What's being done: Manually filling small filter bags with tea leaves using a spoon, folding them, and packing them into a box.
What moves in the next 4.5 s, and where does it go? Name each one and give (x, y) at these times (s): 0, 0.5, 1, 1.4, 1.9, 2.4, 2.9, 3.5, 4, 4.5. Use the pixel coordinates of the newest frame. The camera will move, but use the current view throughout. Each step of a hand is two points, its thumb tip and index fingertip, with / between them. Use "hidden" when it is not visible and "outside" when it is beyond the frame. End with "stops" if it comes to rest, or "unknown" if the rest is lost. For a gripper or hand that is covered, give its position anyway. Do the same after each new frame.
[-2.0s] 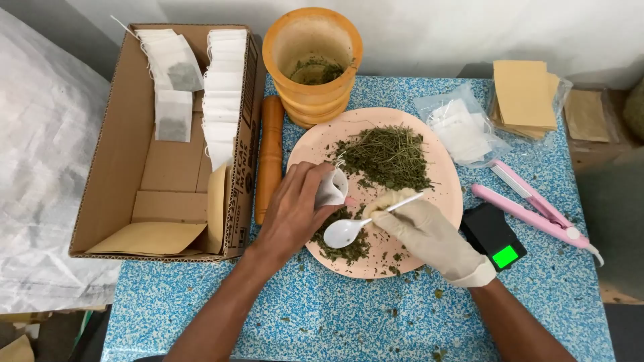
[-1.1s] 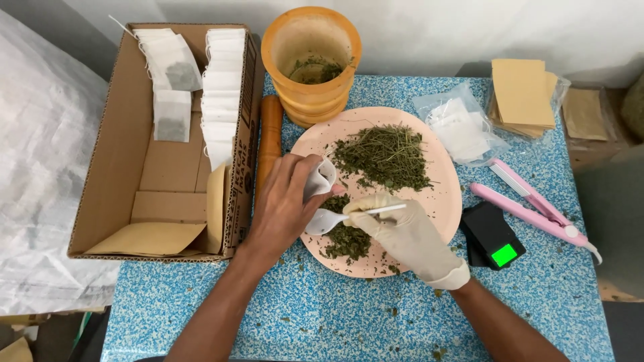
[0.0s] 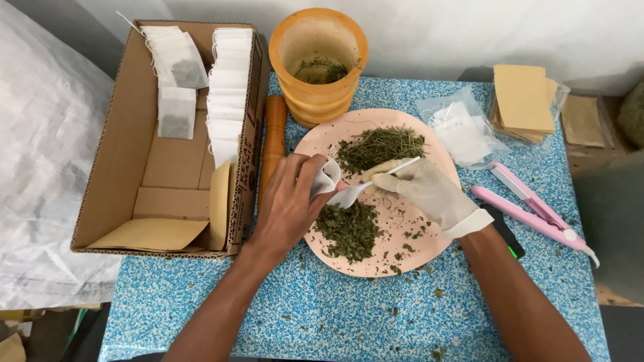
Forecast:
white plastic spoon: (368, 184) (386, 175) (394, 193) (411, 192) (399, 181) (385, 201) (378, 199) (387, 190) (405, 196) (411, 191)
white filter bag with string: (326, 178) (329, 180) (333, 189) (336, 192) (343, 203) (343, 203) (345, 200) (346, 200) (345, 195) (342, 189)
left hand: (334, 188)/(325, 162) (336, 191)/(328, 164) (337, 198)/(336, 169) (334, 203)/(339, 170) (347, 215)/(349, 181) (347, 218)/(346, 186) (366, 226)/(350, 177) (363, 225)/(352, 179) (344, 209)/(345, 176) (345, 205)/(340, 169)
right hand: (371, 178)/(362, 178) (394, 167)/(383, 166) (404, 181)/(394, 185) (425, 176)/(413, 179) (415, 174)/(400, 175) (384, 199)/(373, 193) (381, 202)/(374, 196) (389, 189)/(373, 192) (407, 197)/(398, 189) (420, 187)/(407, 190)

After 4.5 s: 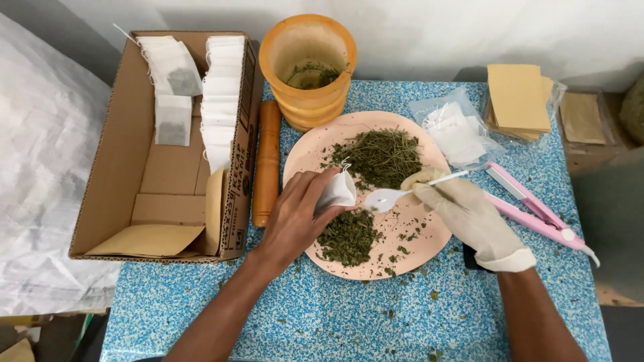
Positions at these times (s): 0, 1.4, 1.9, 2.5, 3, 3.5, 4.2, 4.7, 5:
white plastic spoon: (408, 192) (415, 188) (402, 211) (424, 206) (416, 184) (414, 207) (397, 208) (406, 201) (424, 181)
white filter bag with string: (338, 191) (347, 210) (353, 214) (347, 208) (343, 204) (342, 202) (342, 201) (336, 199) (336, 200)
left hand: (342, 206)/(336, 171) (354, 228)/(351, 189) (358, 233)/(355, 193) (353, 223)/(349, 186) (352, 220)/(344, 182) (350, 219)/(344, 182) (344, 213)/(344, 180) stops
right hand: (416, 187)/(403, 191) (433, 178)/(415, 179) (404, 210)/(393, 209) (441, 205)/(421, 206) (430, 176)/(415, 177) (419, 188)/(412, 200) (407, 193)/(400, 204) (421, 185)/(405, 195) (445, 169)/(426, 176)

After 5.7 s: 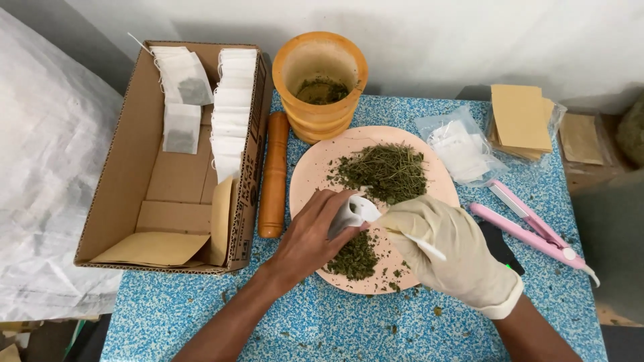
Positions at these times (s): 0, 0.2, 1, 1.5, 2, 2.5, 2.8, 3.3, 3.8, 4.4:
white plastic spoon: (388, 225) (421, 216) (387, 215) (401, 211) (413, 200) (395, 197) (389, 189) (392, 188) (394, 196) (387, 225)
white filter bag with string: (347, 215) (343, 209) (343, 199) (340, 203) (348, 214) (350, 211) (345, 210) (343, 209) (342, 206) (338, 203)
left hand: (361, 229)/(355, 193) (356, 221)/(349, 186) (351, 211)/(348, 179) (347, 215)/(342, 184) (355, 230)/(353, 195) (359, 226)/(356, 191) (358, 228)/(347, 179) (356, 226)/(345, 176) (350, 219)/(344, 176) (346, 215)/(339, 174)
right hand: (393, 235)/(382, 219) (434, 220)/(421, 226) (400, 211)/(387, 213) (418, 198)/(404, 206) (431, 194)/(415, 193) (397, 190)/(383, 199) (400, 181)/(383, 180) (396, 186)/(383, 183) (400, 201)/(389, 194) (391, 241)/(384, 218)

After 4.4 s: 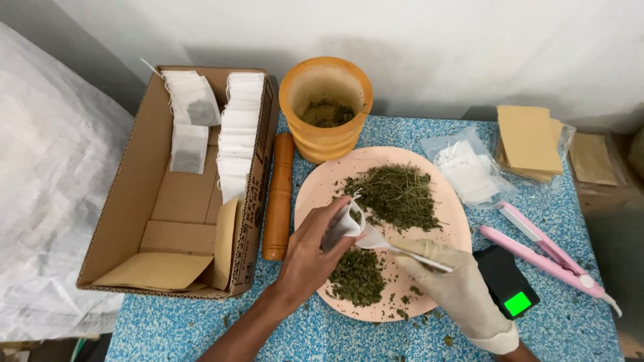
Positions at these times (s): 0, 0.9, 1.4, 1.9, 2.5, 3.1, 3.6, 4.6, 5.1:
white plastic spoon: (394, 249) (384, 277) stops
white filter bag with string: (344, 225) (347, 226) (357, 236) (365, 239) (365, 240) (366, 240) (366, 248) (370, 227) (376, 230)
left hand: (352, 238)/(346, 197) (359, 241)/(347, 193) (363, 252)/(359, 202) (356, 235)/(362, 225) (355, 234)/(357, 223) (356, 235)/(360, 224) (359, 240)/(367, 228) (354, 238)/(351, 207) (355, 236)/(364, 235)
right hand: (399, 266)/(391, 241) (398, 350)/(373, 276) (368, 245)/(373, 237) (388, 238)/(387, 231) (390, 240)/(389, 229) (386, 244)/(391, 228) (382, 250)/(377, 230) (390, 232)/(393, 230) (396, 228)/(411, 192)

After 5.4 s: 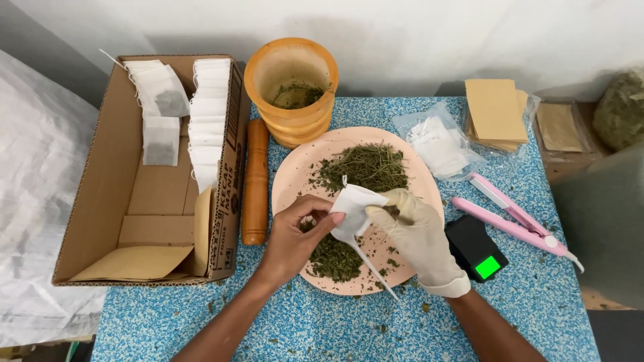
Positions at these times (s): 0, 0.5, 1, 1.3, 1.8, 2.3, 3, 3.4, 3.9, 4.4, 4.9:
white filter bag with string: (355, 210) (347, 215) (353, 215) (356, 215) (357, 217) (354, 212) (349, 213) (348, 221) (343, 221) (345, 226) (358, 214)
left hand: (336, 218)/(340, 215) (342, 220)/(344, 223) (340, 217)/(342, 223) (342, 220)/(343, 225) (341, 222)/(341, 227) (339, 223)/(333, 229) (338, 214)/(334, 225) (332, 215)/(333, 219) (335, 214)/(341, 214) stops
right hand: (370, 210)/(370, 201) (358, 218)/(358, 215) (352, 223)/(352, 211) (355, 221)/(350, 208) (348, 228)/(345, 207) (354, 228)/(354, 211) (355, 226)/(357, 219) (351, 231)/(354, 224) (352, 228)/(354, 226) (345, 255)/(349, 241) (347, 232)/(347, 211)

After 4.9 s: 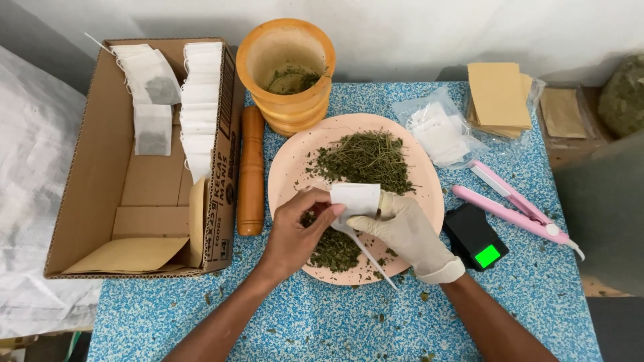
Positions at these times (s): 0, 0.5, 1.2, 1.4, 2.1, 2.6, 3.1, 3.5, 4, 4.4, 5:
white filter bag with string: (355, 202) (359, 185) (358, 195) (356, 192) (368, 194) (353, 200) (347, 200) (357, 212) (415, 207) (482, 211) (477, 212)
left hand: (341, 210)/(341, 206) (345, 217)/(339, 197) (341, 212)/(342, 213) (338, 211)/(338, 215) (343, 212)/(342, 199) (342, 213)/(342, 202) (343, 209)/(346, 211) (347, 226)/(350, 220) (341, 215)/(349, 206) (339, 212)/(349, 198) (339, 212)/(349, 200)
right hand: (345, 221)/(345, 200) (352, 213)/(354, 196) (337, 215)/(342, 196) (340, 212)/(342, 195) (344, 209)/(347, 189) (353, 212)/(355, 198) (354, 207)/(356, 197) (362, 193)/(364, 187) (423, 180)/(428, 167) (497, 196)/(503, 178) (481, 225)/(508, 208)

